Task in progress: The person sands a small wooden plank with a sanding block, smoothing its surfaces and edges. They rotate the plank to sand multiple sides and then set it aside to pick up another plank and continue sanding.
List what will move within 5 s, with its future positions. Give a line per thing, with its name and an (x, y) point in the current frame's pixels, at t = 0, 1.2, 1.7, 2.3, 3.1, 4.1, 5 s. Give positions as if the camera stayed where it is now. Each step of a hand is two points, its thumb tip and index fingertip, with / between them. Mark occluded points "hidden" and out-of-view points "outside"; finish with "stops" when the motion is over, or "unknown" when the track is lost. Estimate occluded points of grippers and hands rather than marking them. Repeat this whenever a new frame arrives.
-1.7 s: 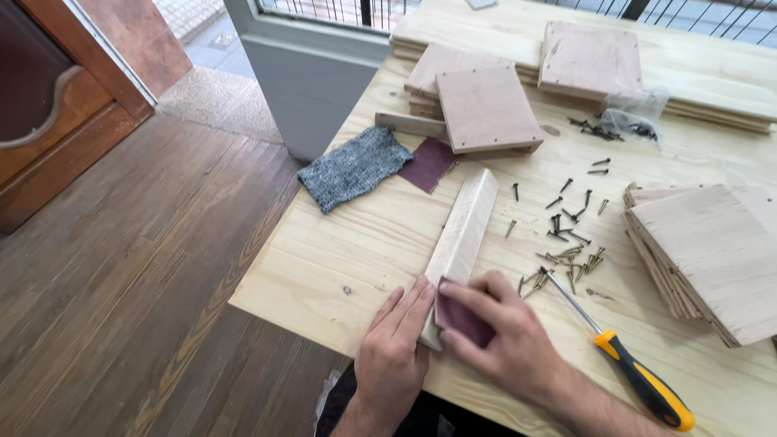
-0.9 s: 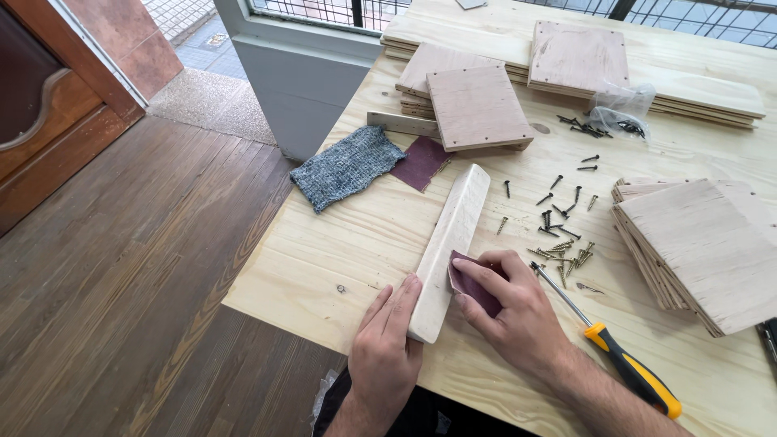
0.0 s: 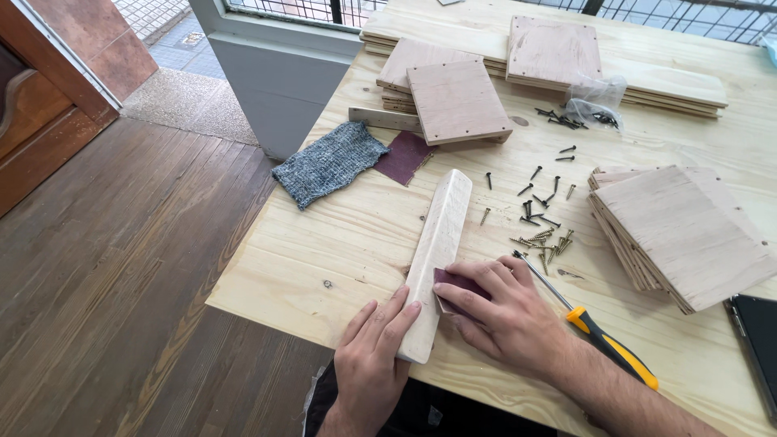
folded maroon sandpaper: (458, 293) (460, 297) (453, 308) (458, 313) (453, 327) (450, 316) (450, 302)
right hand: (452, 316)/(436, 288) (444, 319)/(436, 288) (443, 330)/(433, 294) (453, 326)/(439, 298) (444, 328)/(438, 309) (443, 324)/(433, 298) (447, 310)/(437, 277)

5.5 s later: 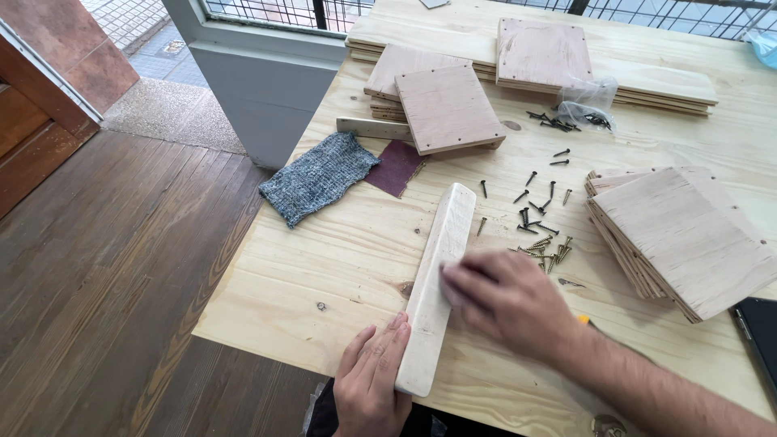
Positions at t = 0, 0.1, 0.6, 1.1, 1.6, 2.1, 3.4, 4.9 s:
folded maroon sandpaper: (453, 283) (467, 256) (450, 264) (456, 246) (455, 230) (449, 219) (441, 231) (429, 252)
right hand: (454, 301)/(446, 269) (455, 283)/(453, 252) (445, 277)/(446, 246) (447, 262)/(448, 231) (446, 246)/(450, 215) (439, 239)/(444, 207) (437, 247)/(439, 213) (430, 280)/(424, 241)

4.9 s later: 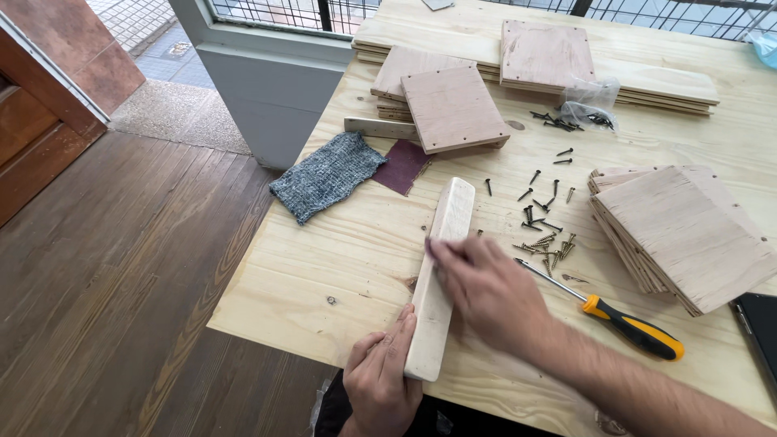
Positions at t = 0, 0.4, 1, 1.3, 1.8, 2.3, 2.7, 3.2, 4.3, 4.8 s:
pale sanded wooden plank: (438, 277) (441, 274) (441, 278) (441, 280) (443, 278) (449, 276) (446, 277) (428, 269) (436, 252) (427, 249)
folded maroon sandpaper: (437, 249) (451, 180) (445, 197) (445, 218) (454, 198) (445, 294) (455, 184) (528, 241) (498, 279) (417, 337)
left hand: (410, 363)/(412, 318) (412, 364)/(414, 319) (410, 359)/(413, 316) (415, 359)/(417, 316) (411, 358)/(415, 317) (416, 361)/(418, 319) (414, 361)/(416, 320) (414, 356)/(375, 293) (433, 341)/(411, 302) (414, 335)/(393, 301)
right hand: (438, 276)/(432, 239) (449, 197)/(451, 175) (444, 213)/(442, 189) (441, 241)/(442, 210) (450, 216)/(448, 190) (443, 318)/(439, 277) (454, 196)/(453, 177) (540, 229)/(530, 241) (516, 298)/(495, 272) (415, 365)/(406, 323)

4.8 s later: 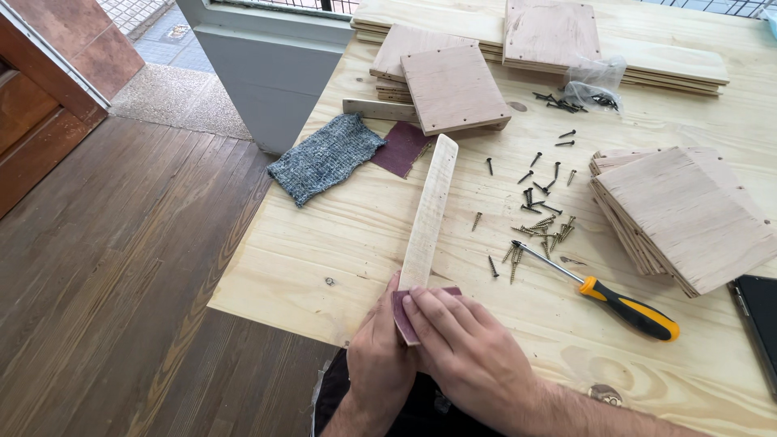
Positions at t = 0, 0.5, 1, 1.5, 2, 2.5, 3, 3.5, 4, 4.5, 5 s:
folded maroon sandpaper: (415, 313) (407, 297) (423, 202) (415, 291) (444, 144) (422, 237) (441, 154) (421, 259) (438, 161) (415, 229) (418, 226)
right hand: (413, 341)/(404, 300) (411, 315)/(409, 275) (423, 229)/(422, 198) (417, 316)/(414, 277) (437, 157)/(446, 155) (426, 261)/(428, 225) (436, 171)/(443, 162) (428, 279)/(422, 244) (432, 176)/(441, 176) (416, 254)/(421, 220) (418, 250)/(421, 217)

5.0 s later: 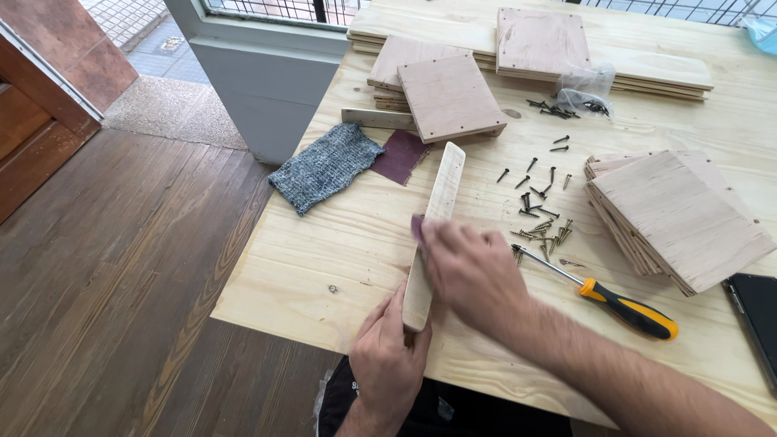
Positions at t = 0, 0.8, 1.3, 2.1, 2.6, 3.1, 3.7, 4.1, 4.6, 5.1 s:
folded maroon sandpaper: (421, 229) (423, 333) (429, 313) (430, 301) (421, 311) (421, 298) (423, 274) (419, 300) (459, 158) (430, 259)
right hand: (423, 254)/(424, 221) (427, 362)/(417, 317) (437, 340)/(423, 300) (433, 343)/(419, 301) (426, 340)/(419, 295) (426, 326)/(420, 283) (433, 306)/(424, 266) (426, 322)/(419, 284) (453, 175)/(460, 165) (444, 285)/(431, 241)

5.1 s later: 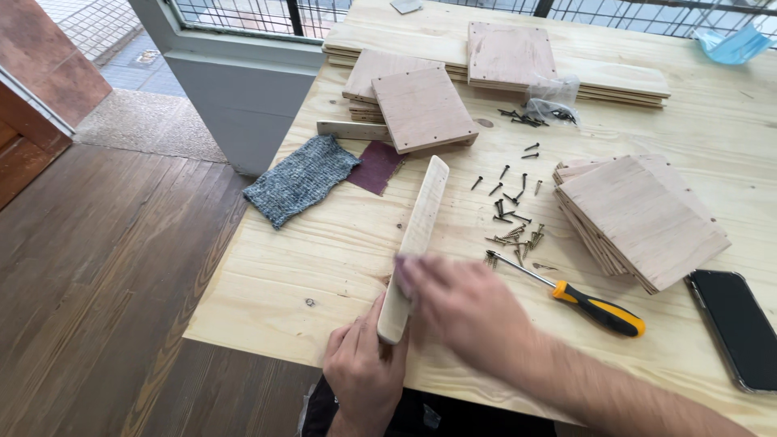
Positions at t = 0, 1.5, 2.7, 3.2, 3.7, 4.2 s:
pale sanded wooden plank: (414, 244) (386, 243) (377, 242) stops
folded maroon sandpaper: (404, 272) (449, 332) (463, 293) (459, 299) stops
pale wooden plank with dark marks: (358, 130) (358, 130) (392, 124) (394, 144) (419, 120) (388, 160)
plywood square with corner holes: (424, 109) (424, 109) (436, 113) (459, 124) (485, 114) (484, 117)
left hand: (404, 320)/(383, 297) (362, 310)/(333, 277) (363, 143)/(345, 102) (366, 158)/(342, 133) (395, 140)/(369, 121) (360, 195)/(327, 172)
right hand: (419, 297)/(405, 253) (446, 339)/(444, 320) (472, 305)/(452, 288) stops

